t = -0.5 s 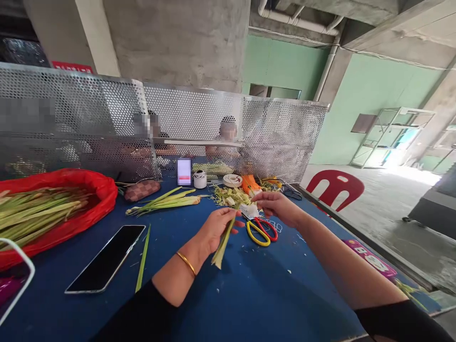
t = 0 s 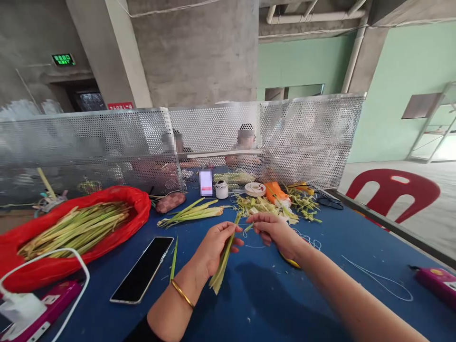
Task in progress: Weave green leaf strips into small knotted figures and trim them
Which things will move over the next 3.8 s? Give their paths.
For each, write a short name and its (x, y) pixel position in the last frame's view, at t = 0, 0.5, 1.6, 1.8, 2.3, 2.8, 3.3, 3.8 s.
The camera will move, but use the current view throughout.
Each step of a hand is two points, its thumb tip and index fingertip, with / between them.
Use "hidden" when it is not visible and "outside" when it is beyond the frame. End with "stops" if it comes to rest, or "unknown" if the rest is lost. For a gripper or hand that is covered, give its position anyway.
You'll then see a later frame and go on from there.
bunch of green leaf strips: (227, 253) (231, 257) (231, 259) (243, 232) (248, 238) (254, 241) (250, 229) (250, 228)
left hand: (240, 224)/(240, 230) (246, 231)/(246, 238) (243, 231)/(246, 237) (245, 233)/(247, 240) (246, 240)/(247, 251) (251, 244)/(255, 252) (247, 232)/(250, 241) (246, 232)/(250, 239)
right hand: (254, 226)/(249, 223) (249, 239)/(249, 235) (249, 235)/(253, 242) (249, 234)/(255, 240) (256, 233)/(261, 240) (251, 236)/(257, 243) (252, 229)/(253, 237) (252, 227)/(256, 236)

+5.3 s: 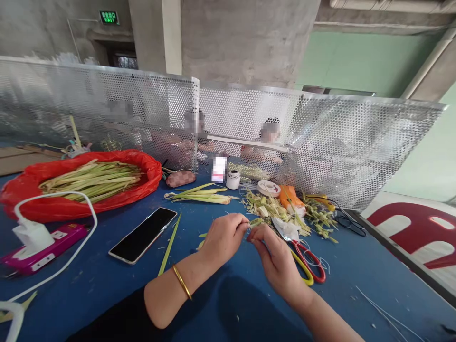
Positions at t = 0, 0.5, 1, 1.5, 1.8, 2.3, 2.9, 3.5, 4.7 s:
bunch of green leaf strips: (252, 224) (251, 227) (259, 228) (254, 227) (262, 242) (248, 221) (256, 226) stops
short white string: (248, 233) (248, 234) (257, 232) (260, 231) (263, 231) (255, 226) (247, 246) (246, 248) (244, 250)
left hand: (246, 224)/(249, 230) (244, 228)/(247, 235) (253, 230)/(255, 238) (254, 234)/(253, 241) (260, 242)/(259, 249) (250, 220)/(249, 225) (254, 230)/(257, 234) stops
right hand: (256, 239)/(254, 249) (255, 243)/(254, 255) (257, 231)/(259, 242) (270, 226)/(270, 235) (271, 222)/(274, 233) (268, 223)/(264, 227) (261, 226)/(259, 230) stops

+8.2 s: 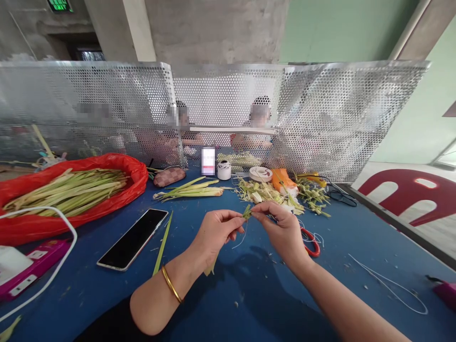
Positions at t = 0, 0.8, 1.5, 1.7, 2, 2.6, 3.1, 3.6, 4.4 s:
bunch of green leaf strips: (244, 218) (240, 218) (243, 214) (245, 216) (259, 243) (240, 211) (242, 214) (258, 239) (243, 217)
short white string: (242, 237) (241, 222) (241, 222) (244, 221) (252, 229) (236, 225) (239, 222) (255, 226) (238, 225)
left hand: (247, 218)/(246, 221) (241, 214)/(242, 219) (238, 214)/(242, 217) (240, 220)/(245, 225) (254, 240)/(257, 245) (236, 213)/(243, 214) (237, 215)/(243, 215) (251, 237)/(256, 242) (237, 220)/(243, 223)
right hand: (255, 212)/(253, 213) (244, 216)/(243, 226) (248, 224)/(250, 239) (250, 224)/(249, 234) (251, 222)/(258, 234) (245, 232)/(240, 242) (241, 243)/(240, 258) (255, 212)/(258, 225) (241, 234)/(240, 248)

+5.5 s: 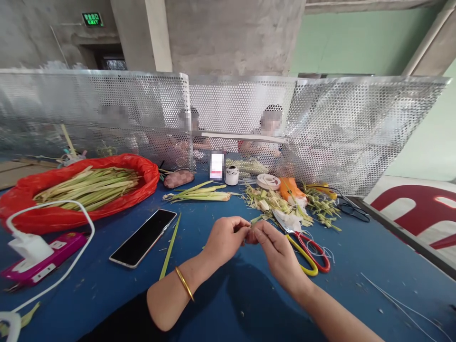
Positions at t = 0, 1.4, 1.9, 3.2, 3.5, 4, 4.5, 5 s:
bunch of green leaf strips: (251, 224) (238, 263) (237, 261) (245, 295) (237, 295) stops
short white string: (249, 234) (253, 228) (250, 230) (255, 237) (252, 239) (247, 240) (247, 244) (246, 246)
left hand: (249, 230)/(255, 235) (252, 228)/(253, 228) (247, 227)/(247, 225) (240, 307)/(241, 264) (236, 256)/(242, 247) (248, 239)/(246, 245) (249, 243)/(246, 249) (248, 248)/(248, 255)
right hand: (254, 230)/(254, 244) (245, 233)/(241, 239) (251, 229)/(253, 240) (255, 233)/(257, 238) (250, 237)/(253, 243) (250, 243)/(247, 244) (253, 251)/(248, 252) (246, 243)/(250, 253)

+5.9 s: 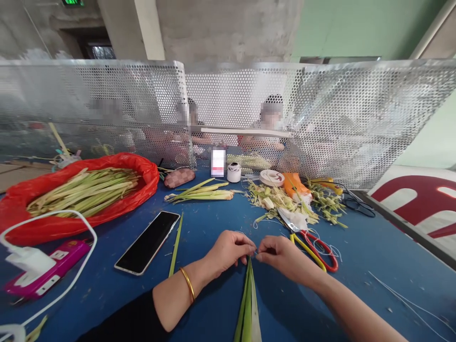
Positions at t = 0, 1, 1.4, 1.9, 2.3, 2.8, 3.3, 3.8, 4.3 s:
short white string: (255, 253) (257, 246) (256, 245) (256, 249) (251, 249) (249, 239) (252, 242) (248, 242) (252, 242)
left hand: (255, 249)/(257, 253) (244, 246)/(254, 244) (247, 244)/(255, 244) (249, 244)/(254, 250) (239, 238)/(239, 245) (243, 234)/(243, 240) (247, 240)/(248, 247) (248, 242)/(247, 248) (253, 253)/(259, 259)
right hand: (258, 256)/(262, 262) (253, 249)/(248, 246) (256, 247)/(250, 244) (255, 246)/(258, 250) (266, 265)/(270, 269) (254, 242)/(257, 257) (250, 249)/(260, 263) (251, 246)/(259, 260) (253, 240)/(255, 253)

